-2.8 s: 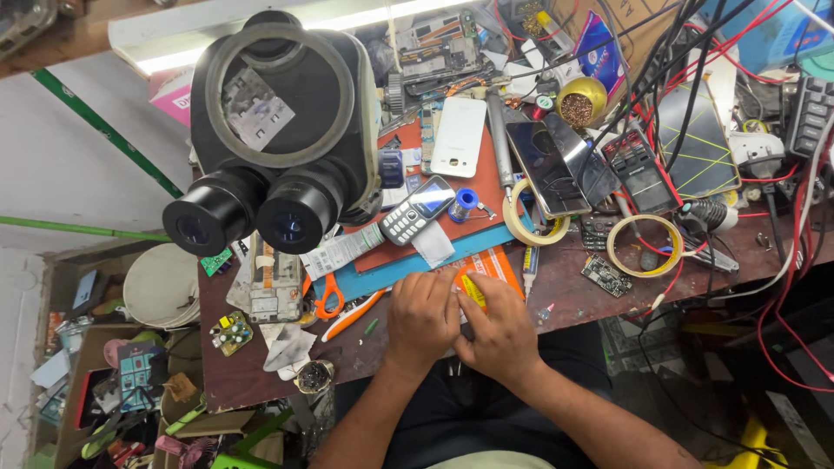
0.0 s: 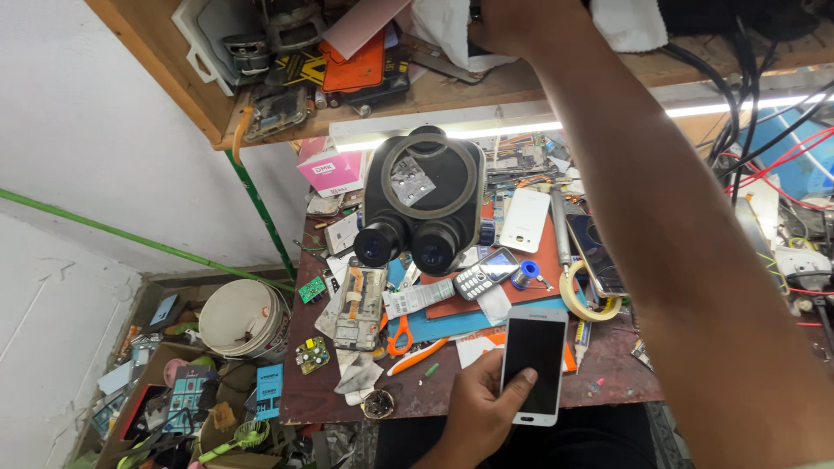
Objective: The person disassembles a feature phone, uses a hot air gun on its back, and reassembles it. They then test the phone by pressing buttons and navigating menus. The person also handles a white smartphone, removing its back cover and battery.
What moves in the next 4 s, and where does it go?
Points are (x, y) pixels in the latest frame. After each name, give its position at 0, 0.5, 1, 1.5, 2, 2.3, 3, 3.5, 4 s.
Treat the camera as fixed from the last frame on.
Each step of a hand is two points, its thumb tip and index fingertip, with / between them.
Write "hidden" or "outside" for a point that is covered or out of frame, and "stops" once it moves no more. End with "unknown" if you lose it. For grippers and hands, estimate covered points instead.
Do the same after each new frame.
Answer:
white smartphone with black screen: (533, 365) (535, 378) (487, 377) (510, 416) (493, 421) (497, 410) (497, 408) (494, 404) (492, 412)
white phone body with exposed back: hidden hidden hidden (514, 407) (493, 413) (495, 415) (485, 424) stops
orange and white packet: (493, 347) (493, 347) (493, 347) (493, 347) (493, 347) (493, 347) (493, 347) (493, 347) (512, 353)
left hand: (529, 373)/(535, 362) (530, 388)/(534, 384) (485, 384)/(474, 347) (512, 425)/(513, 421) (490, 430)/(497, 426) (489, 434)/(492, 425) (479, 437)/(484, 426) (474, 437)/(480, 428) (472, 434)/(478, 425)

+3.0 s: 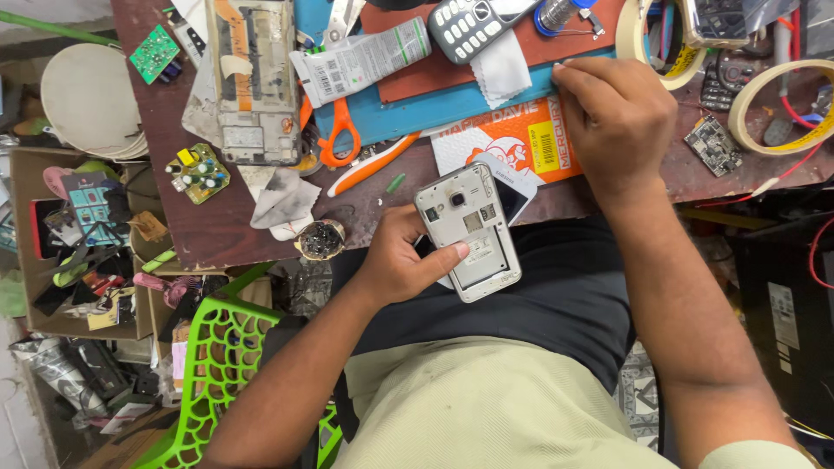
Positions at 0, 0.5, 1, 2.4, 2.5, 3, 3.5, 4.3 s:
white smartphone with black screen: (485, 211) (479, 206) (476, 216) (446, 193) (450, 192) (442, 183) (454, 181) (509, 186)
white phone body with exposed back: (468, 232) (460, 230) (461, 225) (419, 232) (420, 232) (413, 228) (421, 230) (533, 189)
left hand: (460, 248)/(466, 234) (453, 248)/(460, 236) (450, 243)/(457, 231) (403, 243)/(424, 214) (405, 244)/(424, 217) (398, 244)/(418, 216) (406, 242)/(426, 217) (520, 217)/(508, 203)
right hand: (571, 82)/(564, 76) (567, 79)/(561, 72) (563, 66)/(574, 52) (673, 47)/(673, 44) (631, 115)/(635, 110) (583, 172)/(595, 163) (565, 164)/(573, 159) (558, 213)/(564, 154)

